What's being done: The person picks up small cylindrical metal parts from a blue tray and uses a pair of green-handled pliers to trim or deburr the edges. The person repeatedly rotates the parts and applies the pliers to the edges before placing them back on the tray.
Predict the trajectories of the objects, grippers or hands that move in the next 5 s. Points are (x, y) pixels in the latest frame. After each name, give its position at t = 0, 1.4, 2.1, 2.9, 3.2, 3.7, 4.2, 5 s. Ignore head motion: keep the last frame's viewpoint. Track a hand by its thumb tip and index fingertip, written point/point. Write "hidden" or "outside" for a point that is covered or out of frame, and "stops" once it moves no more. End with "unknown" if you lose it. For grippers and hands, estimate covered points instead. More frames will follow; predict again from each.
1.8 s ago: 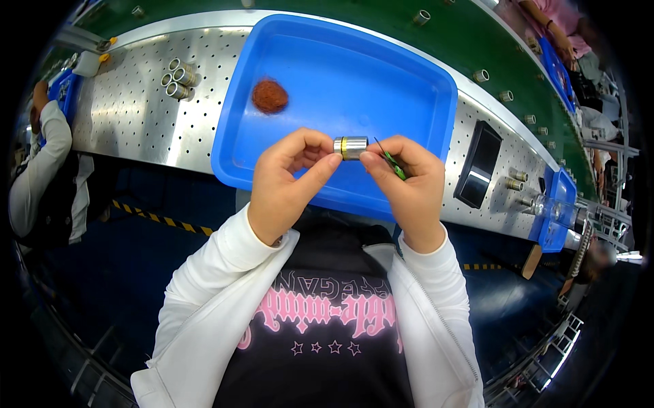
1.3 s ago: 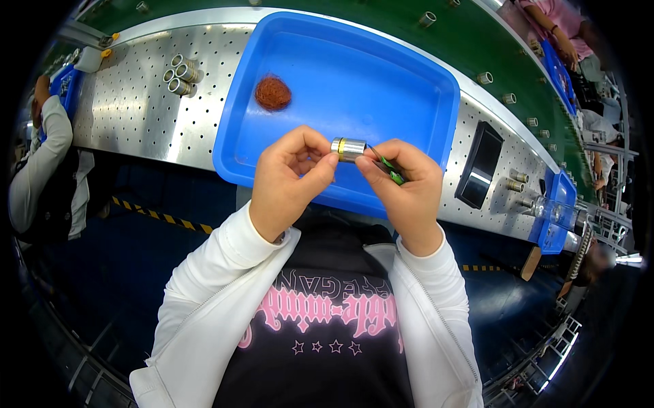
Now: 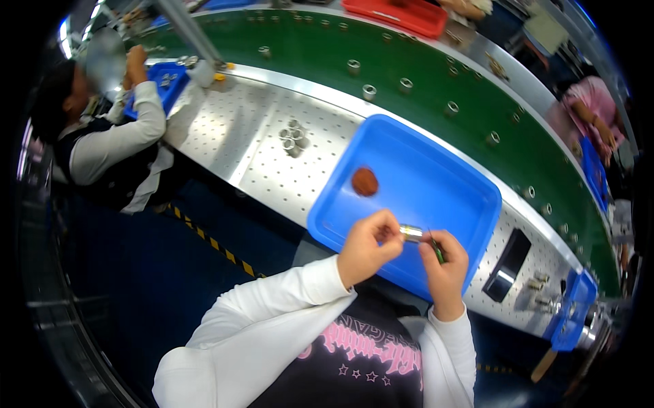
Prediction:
green-handled snips: (436, 249) (456, 247) (427, 239) (213, 74) (198, 53) (196, 57) (366, 167) (471, 249)
metal cylinder with yellow band: (411, 234) (409, 234) (381, 221) (242, 215) (221, 216) (226, 207) (309, 203) (458, 218)
left hand: (401, 238)/(394, 237) (400, 240)/(413, 218) (368, 226)/(384, 209) (242, 226)/(240, 204) (220, 223)/(218, 207) (227, 216)/(223, 198) (308, 219)/(308, 190) (453, 230)/(458, 202)
right hand: (419, 245)/(424, 240) (443, 248)/(452, 230) (417, 243)/(417, 228) (218, 75)/(211, 71) (206, 49)/(202, 50) (202, 54)/(200, 53) (371, 174)/(364, 165) (475, 263)/(482, 249)

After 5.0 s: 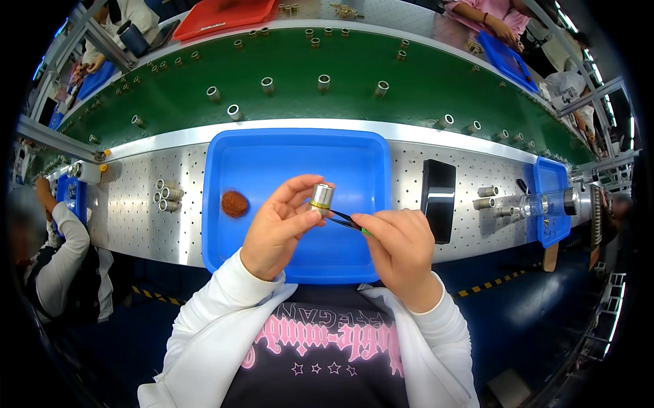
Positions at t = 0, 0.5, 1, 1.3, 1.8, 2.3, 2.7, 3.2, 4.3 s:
green-handled snips: (350, 222) (346, 213) (342, 203) (311, 202) (322, 206) (315, 215) (319, 213) (317, 218) (322, 206)
metal cylinder with yellow band: (322, 198) (288, 202) (274, 209) (282, 219) (290, 210) (286, 217) (289, 215) (290, 218) (271, 215)
left hand: (317, 215)/(318, 180) (283, 219)/(285, 181) (268, 221)/(276, 190) (271, 226)/(285, 198) (282, 227)/(279, 220) (276, 226)/(273, 227) (277, 224)/(278, 222) (280, 225)/(278, 227) (265, 221)/(258, 223)

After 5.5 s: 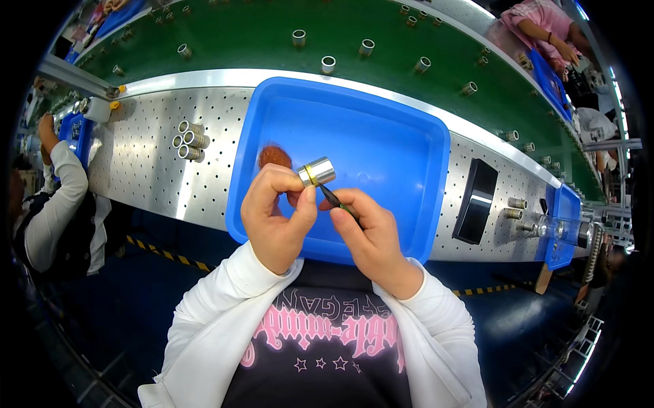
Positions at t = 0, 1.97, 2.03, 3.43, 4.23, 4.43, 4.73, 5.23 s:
green-handled snips: (338, 203) (389, 180) (387, 181) (387, 207) (472, 110) (472, 105) (491, 101) (444, 146)
metal cylinder with yellow band: (317, 172) (352, 192) (352, 194) (353, 185) (472, 108) (473, 108) (477, 113) (477, 113)
metal cylinder with yellow band: (469, 89) (469, 89) (469, 89) (469, 89) (469, 89) (469, 89) (504, 99) (448, 153)
left hand: (311, 190)/(301, 191) (332, 196)/(331, 171) (335, 201)/(341, 171) (345, 201)/(342, 157) (346, 207)/(351, 176) (343, 210)/(351, 187) (340, 216)/(348, 201) (343, 213)/(347, 182)
right hand: (331, 213)/(326, 206) (368, 190)/(363, 186) (368, 192)/(361, 187) (374, 210)/(378, 197) (461, 107)/(463, 108) (472, 103)/(474, 104) (488, 98)/(491, 96) (427, 148)/(422, 148)

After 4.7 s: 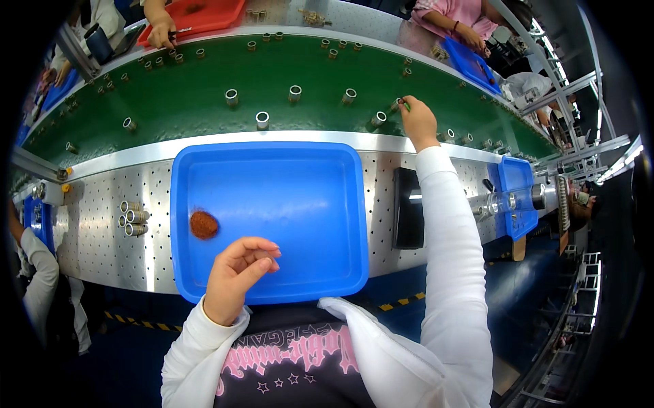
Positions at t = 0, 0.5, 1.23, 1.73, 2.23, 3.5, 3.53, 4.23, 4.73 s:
green-handled snips: (405, 104) (348, 171) (315, 259) (325, 250) (331, 258) (317, 248) (316, 249) (314, 240) (298, 248)
metal cylinder with yellow band: (398, 104) (315, 187) (267, 250) (262, 247) (261, 243) (269, 245) (269, 244) (273, 245) (261, 238)
left hand: (266, 262)/(270, 247) (267, 258)/(265, 230) (267, 268)/(259, 231) (255, 256)/(257, 228) (256, 255)/(253, 223) (263, 258)/(261, 227) (263, 258)/(261, 227) (268, 259)/(268, 229) (258, 251)/(253, 220)
right hand: (401, 102)/(403, 99) (331, 178)/(328, 178) (285, 268)/(283, 258) (291, 262)/(292, 259) (299, 270)/(300, 266) (295, 255)/(300, 248) (292, 254)/(300, 250) (286, 249)/(287, 229) (286, 256)/(286, 237)

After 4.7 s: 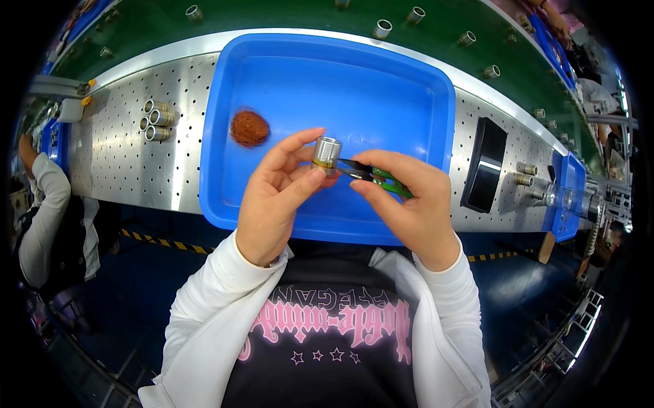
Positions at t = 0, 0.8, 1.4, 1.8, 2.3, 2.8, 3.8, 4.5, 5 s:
green-handled snips: (376, 176) (372, 180) (377, 178) (394, 179) (387, 180) (407, 182) (372, 185) (478, 78) (496, 58)
metal cylinder with yellow band: (326, 155) (328, 160) (329, 161) (334, 165) (335, 164) (338, 176) (327, 166) (461, 68) (481, 62)
metal cylinder with yellow band: (467, 39) (467, 39) (467, 39) (467, 39) (467, 39) (467, 39) (467, 39) (467, 39) (494, 46)
left hand: (323, 170)/(321, 131) (326, 179)/(322, 136) (323, 170)/(325, 133) (320, 167)/(330, 136) (335, 184)/(336, 140) (334, 190)/(347, 151) (332, 188)/(324, 137) (338, 203)/(343, 162) (332, 198)/(345, 187)
right hand: (356, 185)/(363, 160) (358, 186)/(363, 170) (362, 188)/(365, 167) (366, 180)/(370, 163) (369, 185)/(369, 163) (384, 183)/(388, 160) (359, 190)/(362, 175) (463, 74)/(463, 71) (491, 55)/(493, 53)

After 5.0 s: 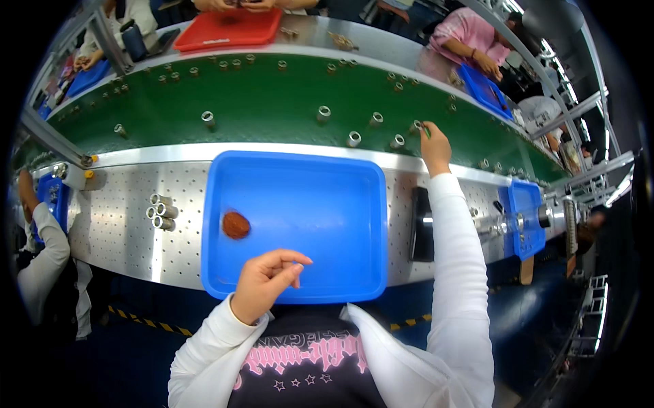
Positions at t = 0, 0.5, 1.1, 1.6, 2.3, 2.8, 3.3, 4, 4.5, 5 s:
green-handled snips: (426, 130) (410, 137) (331, 242) (338, 246) (343, 251) (358, 247) (364, 235) (358, 254) (344, 240) (325, 253)
metal cylinder with yellow band: (415, 126) (380, 136) (283, 253) (280, 250) (280, 247) (286, 248) (294, 253) (289, 254) (283, 249) (285, 245)
left hand: (299, 271)/(307, 263) (295, 260)/(301, 249) (298, 263)/(296, 232) (284, 253)/(287, 227) (283, 250)/(283, 224) (289, 255)/(281, 222) (294, 261)/(292, 230) (295, 263)/(294, 234) (289, 256)/(289, 229) (291, 254)/(286, 225)
right hand: (422, 129)/(424, 125) (399, 135)/(398, 132) (307, 252)/(306, 238) (312, 254)/(314, 252) (317, 258)/(316, 256) (328, 253)/(332, 237) (338, 236)/(344, 232) (330, 259)/(330, 252) (325, 253)/(330, 230) (315, 257)/(317, 247)

